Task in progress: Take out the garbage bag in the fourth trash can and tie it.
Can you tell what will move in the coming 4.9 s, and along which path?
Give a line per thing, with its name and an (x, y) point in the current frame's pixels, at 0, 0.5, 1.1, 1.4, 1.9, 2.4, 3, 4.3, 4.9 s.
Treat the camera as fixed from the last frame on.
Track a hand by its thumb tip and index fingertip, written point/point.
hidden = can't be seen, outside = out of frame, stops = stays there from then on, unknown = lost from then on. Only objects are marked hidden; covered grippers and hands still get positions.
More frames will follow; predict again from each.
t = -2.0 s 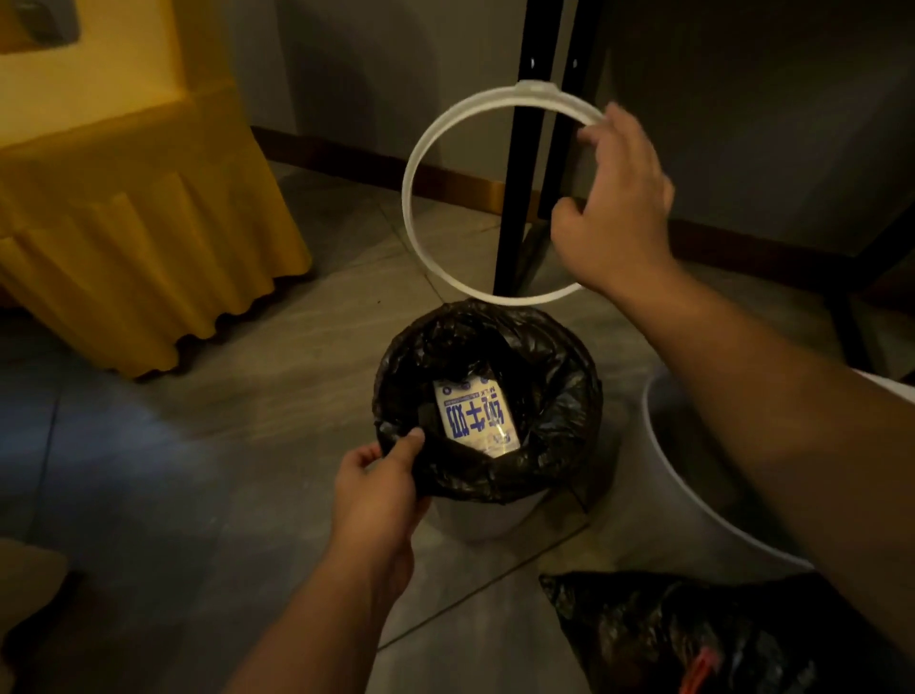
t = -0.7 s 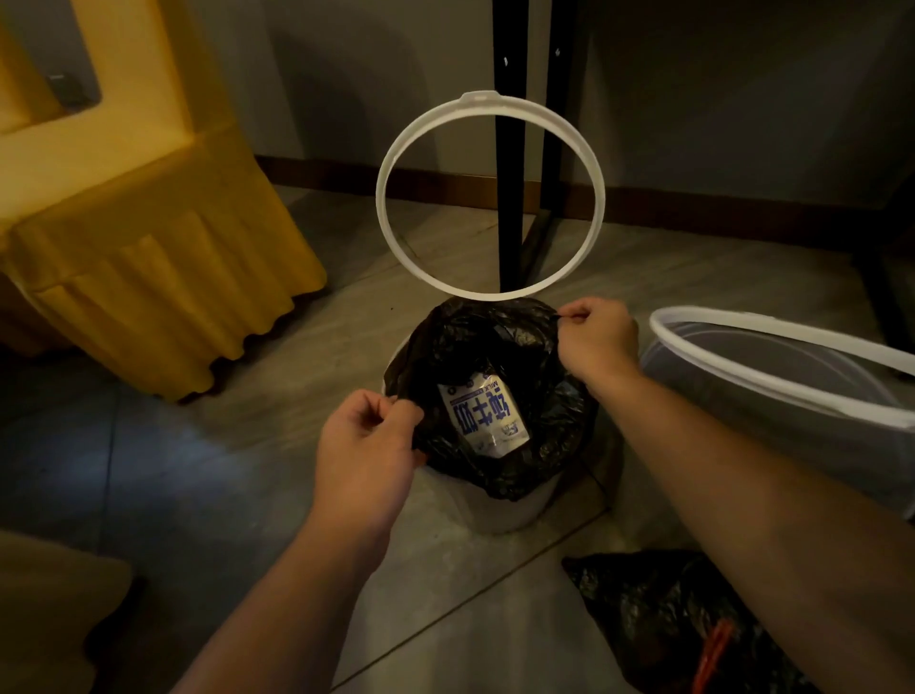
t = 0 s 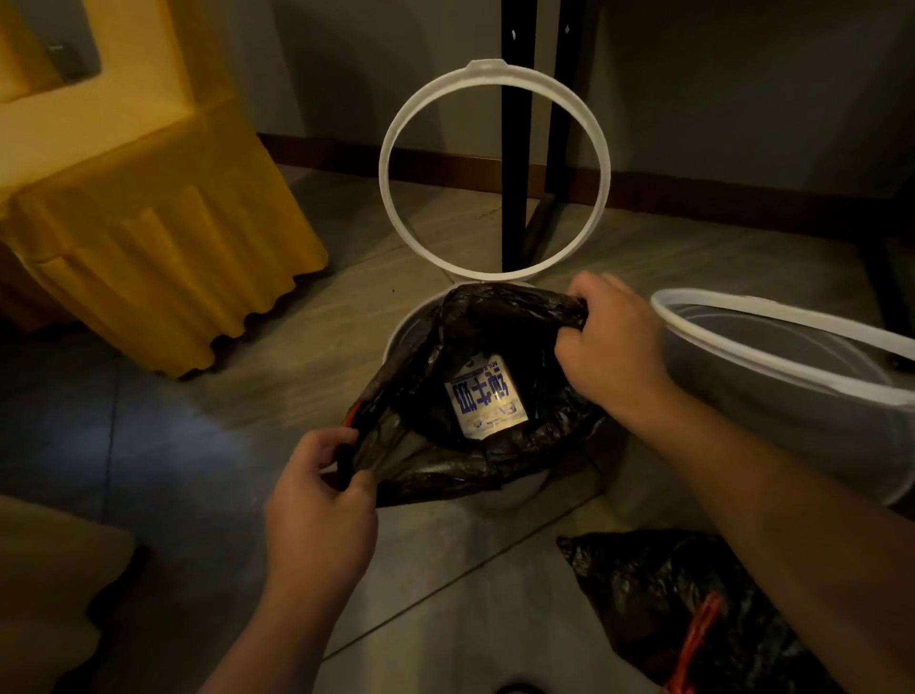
filled black garbage bag with red drawstrings: (475, 392) (472, 414) (472, 421) (489, 417) (502, 396) (487, 390) (490, 393) (480, 414) (460, 398)
left hand: (366, 470)/(356, 428) (351, 430)/(361, 441) (286, 422)/(292, 424) (296, 444)/(320, 427) (311, 403)/(303, 397) (289, 410)/(306, 401) (368, 373)/(365, 370) (408, 159)/(503, 260) (439, 73)/(523, 194)
right hand: (566, 329)/(569, 320) (559, 365)/(541, 345) (609, 376)/(624, 388) (599, 359)/(570, 379) (590, 387)/(605, 347) (622, 351)/(625, 325) (602, 344)/(619, 322) (525, 322)/(465, 266) (428, 348)/(441, 326)

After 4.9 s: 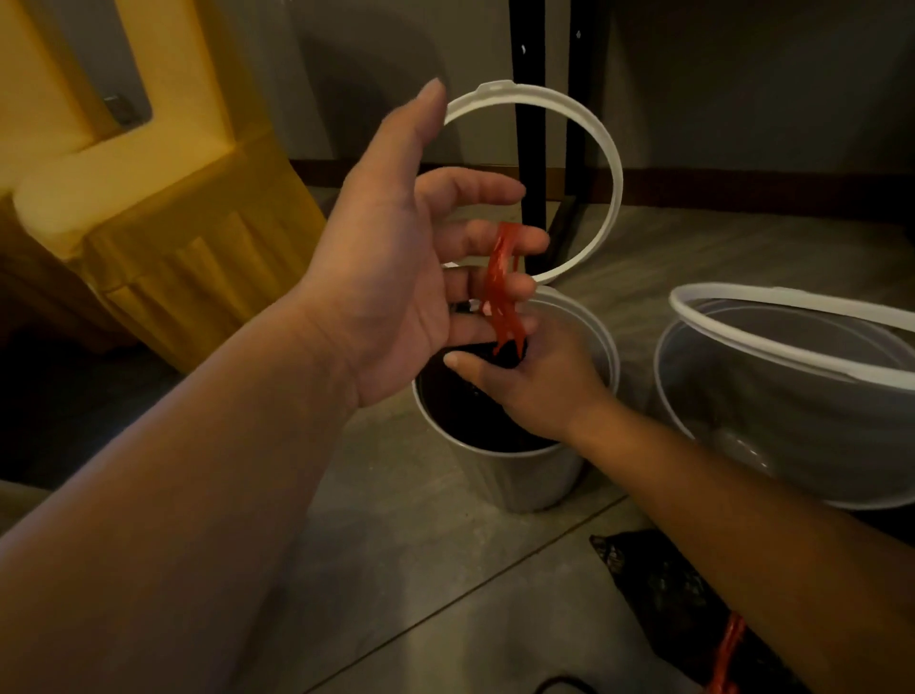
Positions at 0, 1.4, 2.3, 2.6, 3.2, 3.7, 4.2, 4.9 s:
filled black garbage bag with red drawstrings: (483, 396) (481, 390) (510, 384) (515, 385) (509, 392) (519, 401) (516, 402) (489, 411)
left hand: (448, 113)/(531, 208) (411, 233)/(398, 180) (295, 279)/(292, 303) (251, 266)/(258, 331) (489, 283)/(492, 193) (522, 317)/(551, 339) (483, 287)/(496, 346) (493, 320)/(486, 320)
right hand: (453, 352)/(465, 331) (454, 351)/(463, 324) (702, 226)/(726, 250) (746, 163)/(727, 215) (565, 225)/(536, 245) (472, 269)/(496, 232) (517, 331)/(517, 316) (467, 386)/(462, 336)

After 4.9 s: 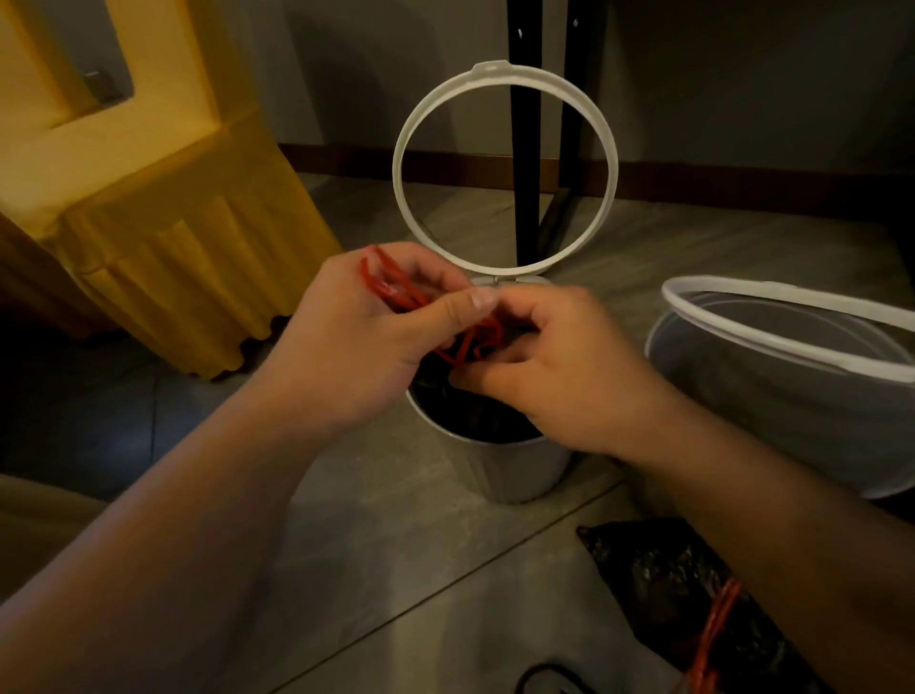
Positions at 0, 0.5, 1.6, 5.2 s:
filled black garbage bag with red drawstrings: (479, 398) (485, 401) (486, 385) (444, 550)
left hand: (484, 304)/(477, 304) (480, 358)/(474, 331) (384, 372)/(395, 359) (381, 545)/(371, 516)
right hand: (457, 372)/(453, 322) (480, 330)/(483, 316) (569, 273)/(569, 254) (544, 426)/(549, 431)

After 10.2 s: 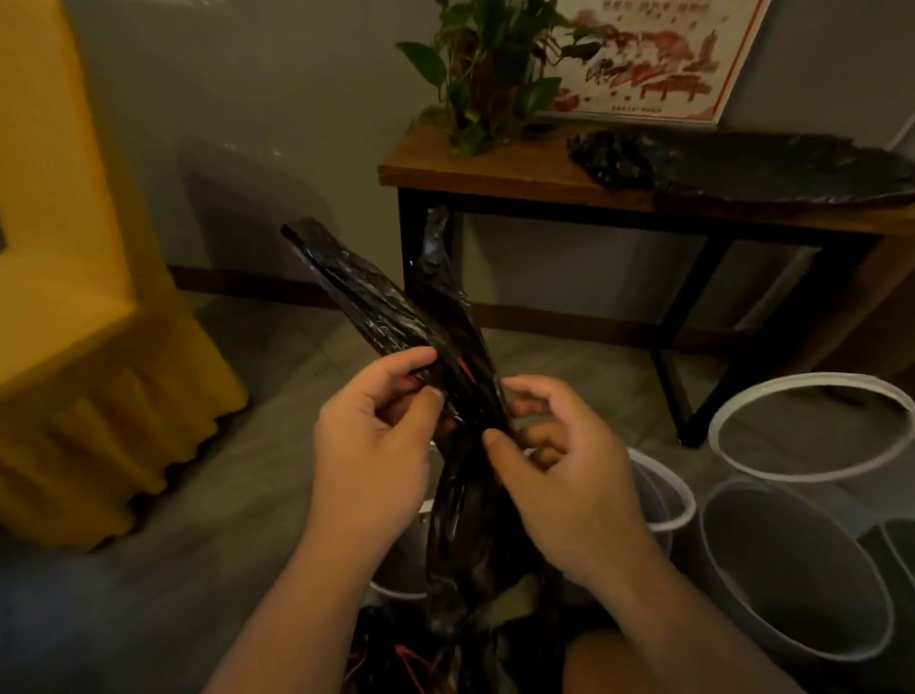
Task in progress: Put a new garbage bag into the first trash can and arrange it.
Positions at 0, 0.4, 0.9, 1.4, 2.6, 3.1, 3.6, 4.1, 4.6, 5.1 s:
empty black garbage bag: (457, 436) (503, 446) (515, 496) (491, 517) (508, 571) (515, 550) (520, 547) (493, 560) (500, 561) (504, 558)
left hand: (430, 386)/(439, 350) (449, 432)/(455, 411) (412, 502)/(420, 475) (344, 417)/(335, 409) (343, 566)/(359, 532) (346, 573)/(393, 563) (355, 573)/(388, 530) (337, 575)/(337, 511) (341, 599)/(354, 537) (353, 589)/(376, 552)
right hand: (491, 434)/(502, 385) (571, 394)/(549, 370) (569, 374)/(540, 368) (630, 477)/(636, 472) (643, 494)/(622, 487) (658, 509)/(642, 490) (672, 489)/(651, 485) (618, 532)/(595, 514) (652, 531)/(639, 506) (649, 524)/(635, 519)

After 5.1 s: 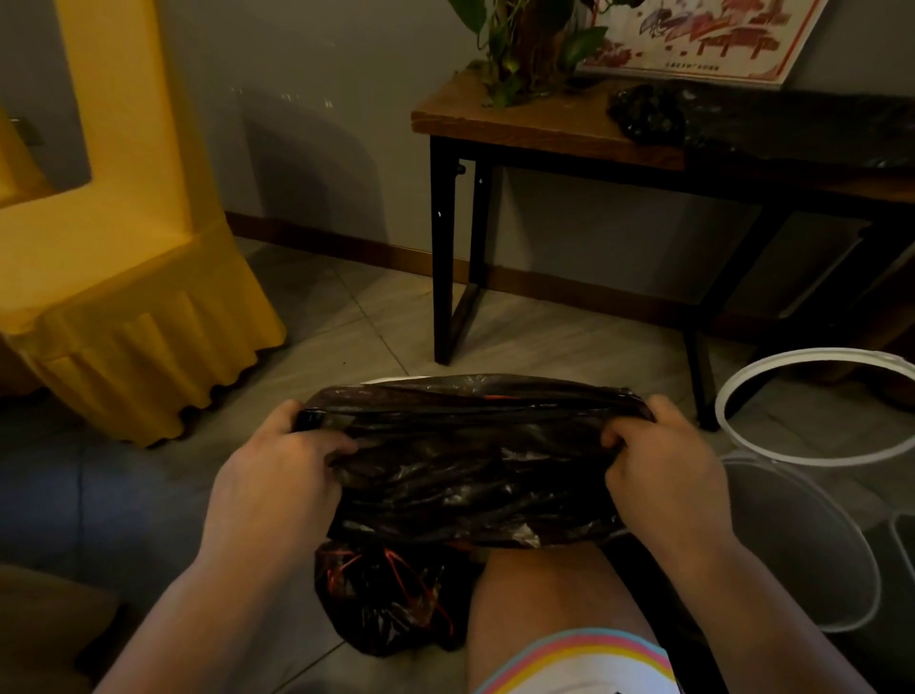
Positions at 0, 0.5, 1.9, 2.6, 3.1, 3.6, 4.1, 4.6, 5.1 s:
empty black garbage bag: (472, 461) (454, 465) (393, 491) (398, 455) (420, 468) (423, 478) (421, 466) (410, 458) (422, 460)
left hand: (339, 468)/(362, 440) (358, 471)/(334, 425) (307, 516)/(320, 460) (354, 471)/(347, 427) (415, 448)/(428, 436) (416, 454)/(419, 458) (400, 450)/(405, 443) (381, 450)/(389, 427) (386, 457)/(389, 422)
right hand: (615, 454)/(603, 449) (597, 454)/(579, 437) (516, 488)/(507, 476) (468, 454)/(470, 434) (446, 450)/(447, 447) (441, 457)/(438, 447) (443, 445)/(441, 441) (444, 427)/(443, 424) (459, 433)/(457, 417)

